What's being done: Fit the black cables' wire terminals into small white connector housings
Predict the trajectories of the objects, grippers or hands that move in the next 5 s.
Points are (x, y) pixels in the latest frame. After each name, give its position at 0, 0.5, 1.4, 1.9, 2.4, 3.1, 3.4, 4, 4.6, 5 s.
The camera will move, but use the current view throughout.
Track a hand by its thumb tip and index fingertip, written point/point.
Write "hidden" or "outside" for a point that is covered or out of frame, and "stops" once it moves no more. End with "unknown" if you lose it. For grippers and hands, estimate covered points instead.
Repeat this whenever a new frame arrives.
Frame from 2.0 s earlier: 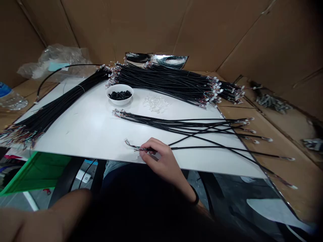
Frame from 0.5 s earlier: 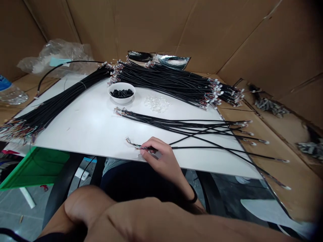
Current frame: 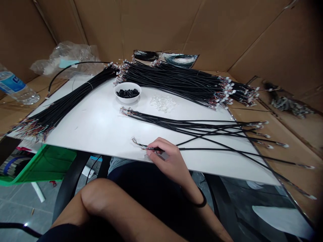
black cable with colored wire ends: (217, 150) (228, 149) (228, 149) (227, 150) (226, 149) (226, 149) (226, 149) (223, 148) stops

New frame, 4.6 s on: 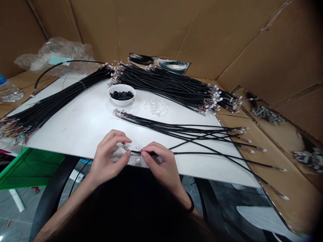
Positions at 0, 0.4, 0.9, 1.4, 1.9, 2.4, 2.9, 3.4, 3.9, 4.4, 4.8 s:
left hand: (129, 149)/(132, 142) (133, 155)/(136, 153) (132, 154)/(134, 155) (132, 153)/(135, 154) (132, 154)/(135, 155) (133, 154)/(137, 154) (133, 154)/(136, 154) (133, 154)/(137, 154) (133, 155)/(136, 155) (133, 156)/(136, 155) (134, 157)/(139, 152)

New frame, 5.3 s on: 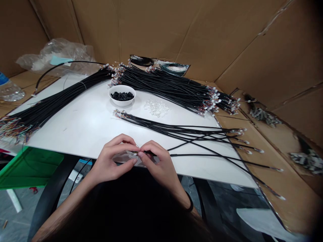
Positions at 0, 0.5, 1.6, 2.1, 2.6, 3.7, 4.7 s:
left hand: (135, 157)/(141, 151) (135, 153)/(135, 155) (140, 148)/(140, 152) (141, 150)/(141, 154) (141, 151)/(140, 155) (141, 151)/(139, 156) (142, 150)/(142, 154)
right hand: (139, 152)/(139, 155) (140, 151)/(139, 155) (141, 153)/(139, 158) (139, 156)/(140, 161) (139, 157)/(140, 162) (140, 156)/(141, 160) (142, 154)/(142, 161)

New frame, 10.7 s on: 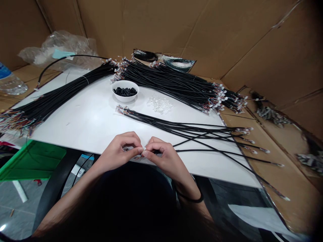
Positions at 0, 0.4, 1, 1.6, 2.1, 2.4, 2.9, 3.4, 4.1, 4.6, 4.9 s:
small white connector housing: (144, 149) (144, 148) (144, 147) (152, 145) (151, 145) (151, 144) (150, 144) (148, 146) (143, 146) stops
left hand: (145, 148)/(142, 154) (144, 149)/(142, 154) (143, 146)/(142, 150) (133, 132)/(139, 136) (140, 144)/(141, 144) (141, 147)/(140, 150) (142, 147)/(140, 151) (143, 144)/(140, 149) (143, 142)/(141, 148) (144, 152)/(142, 155) (144, 146)/(142, 152)
right hand: (142, 151)/(143, 157) (142, 150)/(144, 157) (141, 150)/(143, 155) (149, 148)/(148, 154) (148, 147)/(147, 152) (148, 147)/(147, 152) (147, 147)/(147, 152) (147, 149)/(147, 152) (142, 151)/(142, 152) (142, 150)/(143, 152) (144, 149)/(143, 153)

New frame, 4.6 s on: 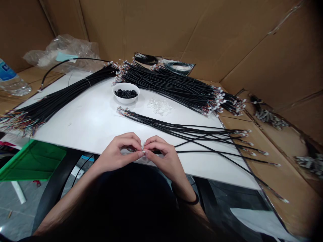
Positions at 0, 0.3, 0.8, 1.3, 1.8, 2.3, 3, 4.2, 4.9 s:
small white connector housing: (143, 150) (143, 148) (143, 146) (144, 148) (145, 148) (144, 148) (142, 143) stops
left hand: (144, 153)/(142, 155) (144, 147)/(142, 152) (145, 146)/(143, 152) (146, 147)/(145, 153) (145, 148)/(145, 154) (146, 147)/(145, 154) (144, 142)/(142, 149) stops
right hand: (142, 151)/(143, 153) (144, 149)/(143, 153) (142, 153)/(143, 157) (142, 155)/(143, 159) (141, 156)/(144, 159) (141, 156)/(144, 160) (143, 147)/(143, 151) stops

